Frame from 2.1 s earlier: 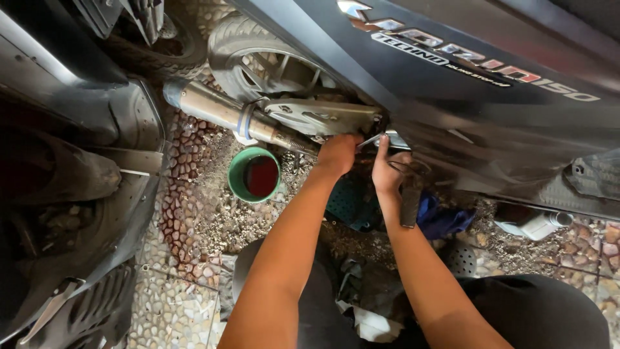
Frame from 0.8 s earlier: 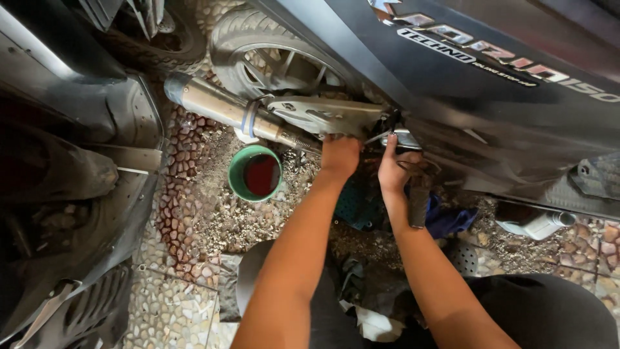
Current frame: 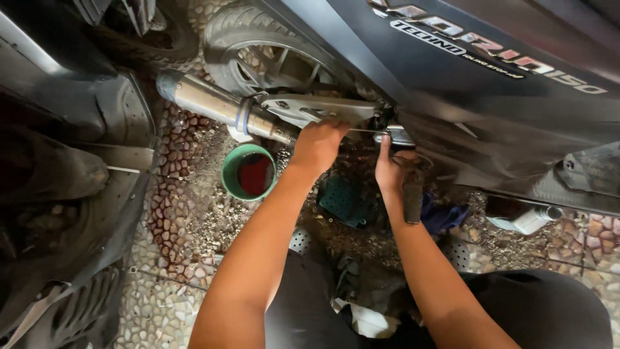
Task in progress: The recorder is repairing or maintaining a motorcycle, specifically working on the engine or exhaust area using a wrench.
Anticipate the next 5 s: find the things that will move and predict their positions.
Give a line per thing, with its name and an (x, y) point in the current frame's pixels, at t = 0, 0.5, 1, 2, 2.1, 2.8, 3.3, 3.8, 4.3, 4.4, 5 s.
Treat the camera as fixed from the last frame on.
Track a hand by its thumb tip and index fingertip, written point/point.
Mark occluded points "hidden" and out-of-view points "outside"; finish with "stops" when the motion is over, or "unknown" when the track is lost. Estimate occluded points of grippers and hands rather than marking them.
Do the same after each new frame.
silver wrench: (360, 130) (372, 122) (359, 145) (359, 126) (361, 126) (365, 128) (363, 128) (364, 139) (363, 126) (366, 124) (369, 121)
left hand: (337, 136)/(346, 128) (350, 128)/(362, 110) (341, 149)/(345, 147) (338, 130)/(348, 121) (342, 130)/(350, 122) (349, 137)/(360, 124) (345, 133)/(352, 127) (352, 142)/(359, 140) (339, 132)/(351, 121) (343, 131)/(356, 118) (345, 130)/(358, 115)
right hand: (385, 137)/(408, 149) (389, 139)/(417, 147) (384, 138)/(404, 147) (379, 137)/(404, 142) (380, 138)/(408, 146) (385, 134)/(405, 139) (384, 134)/(410, 147) (383, 133)/(399, 137) (383, 134)/(404, 139) (384, 134)/(401, 140) (386, 133)/(412, 143)

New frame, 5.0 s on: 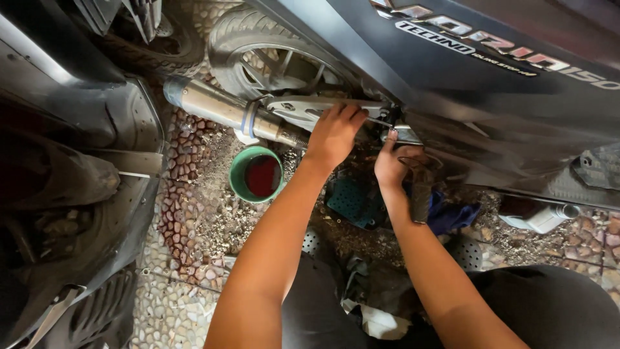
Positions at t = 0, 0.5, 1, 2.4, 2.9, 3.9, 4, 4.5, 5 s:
silver wrench: (375, 120) (367, 142) (360, 134) (367, 138) (363, 129) (370, 141) (367, 139) (360, 128) (365, 123)
left hand: (350, 129)/(363, 114) (352, 147)/(358, 145) (339, 137)/(346, 134) (349, 141)/(359, 136) (338, 135)/(350, 124) (356, 146)/(361, 146) (350, 145)/(353, 146) (338, 132)/(339, 135) (343, 124)/(352, 116)
right hand: (392, 131)/(419, 141) (386, 139)/(418, 153) (384, 136)/(414, 144) (383, 136)/(416, 147) (383, 138)/(414, 152) (386, 137)/(411, 147) (382, 139)/(410, 146) (384, 136)/(412, 143) (391, 132)/(418, 140)

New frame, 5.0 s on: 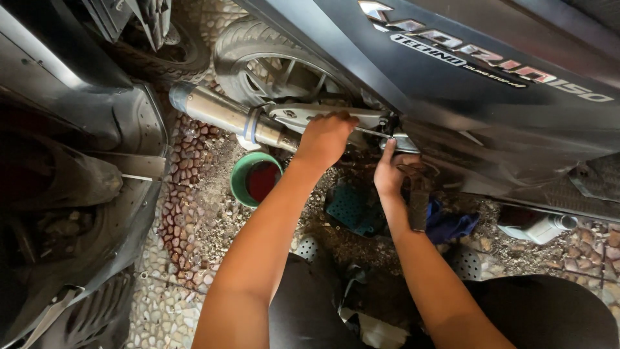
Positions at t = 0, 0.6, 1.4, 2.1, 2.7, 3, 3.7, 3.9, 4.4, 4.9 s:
silver wrench: (366, 131) (368, 148) (355, 138) (363, 127) (373, 128) (370, 126) (371, 143) (365, 142) (364, 128) (372, 125)
left hand: (345, 131)/(353, 125) (350, 152)/(350, 153) (334, 128)/(343, 122) (337, 131)/(352, 118) (348, 138)/(364, 121) (347, 133)/(360, 118) (354, 148)/(364, 145) (348, 144)/(352, 144) (343, 133)/(351, 124) (346, 135)/(365, 115)

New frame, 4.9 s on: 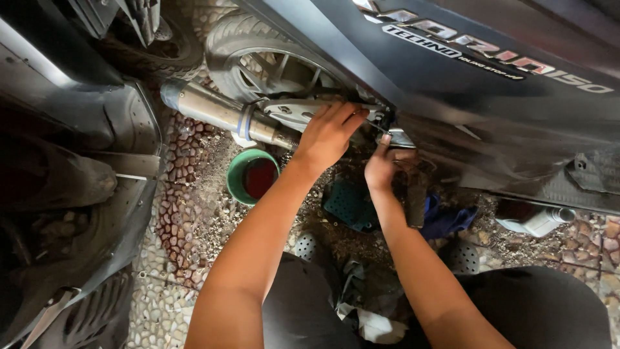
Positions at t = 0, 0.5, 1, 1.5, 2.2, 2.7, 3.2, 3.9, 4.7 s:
silver wrench: (371, 123) (361, 129) (367, 146) (357, 126) (311, 106) (265, 110) hidden hidden hidden
left hand: (345, 133)/(365, 113) (336, 134)/(346, 123) (350, 150)/(349, 151) (327, 128)/(338, 119) (289, 102)/(297, 91) (253, 107)/(255, 99) (269, 103)/(274, 98) (280, 103)/(283, 98) (404, 187)/(408, 164)
right hand: (385, 138)/(415, 153) (390, 137)/(417, 151) (385, 138)/(396, 148) (381, 135)/(393, 148) (375, 143)/(376, 144) (389, 121)/(391, 116) (401, 115)/(405, 109) (381, 139)/(387, 134) (430, 178)/(442, 165)

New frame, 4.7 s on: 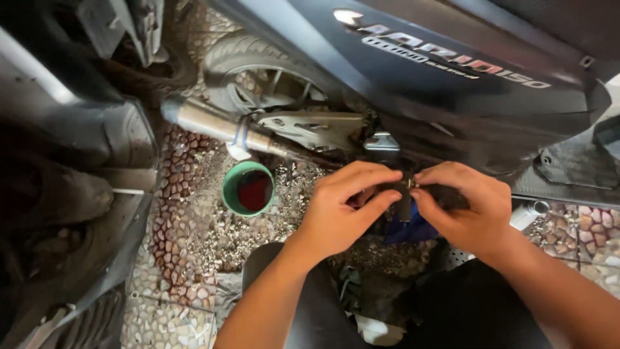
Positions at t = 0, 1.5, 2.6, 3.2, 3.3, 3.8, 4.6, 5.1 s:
small metal bolt: (408, 183) (398, 190) (397, 190) (399, 191) (399, 191) (396, 193) (400, 185) (397, 183)
left hand: (394, 197)/(396, 177) (384, 198)/(382, 179) (387, 198)/(384, 178) (387, 197)/(387, 183) (386, 198)/(387, 184) (387, 199)/(386, 188) (388, 197)/(388, 172) (382, 189)/(383, 175)
right hand: (416, 188)/(425, 176) (405, 200)/(416, 176) (409, 199)/(425, 184) (410, 199)/(423, 189) (410, 199)/(423, 191) (410, 196)/(422, 194) (411, 193)/(424, 183) (408, 195)/(414, 173)

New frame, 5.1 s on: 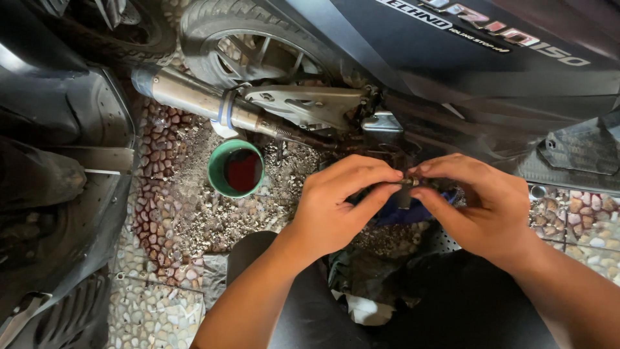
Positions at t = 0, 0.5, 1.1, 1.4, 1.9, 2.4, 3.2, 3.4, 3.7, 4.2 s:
small metal bolt: (409, 181) (408, 181) (407, 187) (405, 188) (412, 179) (404, 184) (407, 185) (404, 185) (399, 190) (413, 178)
left hand: (392, 188)/(395, 173) (398, 189)/(397, 174) (395, 194)/(397, 181) (395, 193)/(395, 183) (403, 196)/(403, 171) (394, 187)/(394, 181) (397, 192)/(397, 174) (394, 190)/(398, 177) (394, 190)/(389, 189) (405, 199)/(398, 168)
right hand: (419, 194)/(429, 171) (414, 187)/(427, 175) (414, 193)/(422, 189) (411, 190)/(423, 193) (421, 188)/(432, 180) (420, 188)/(420, 190) (417, 187)/(418, 176) (416, 188)/(417, 180) (410, 193)/(411, 187) (428, 181)/(436, 171)

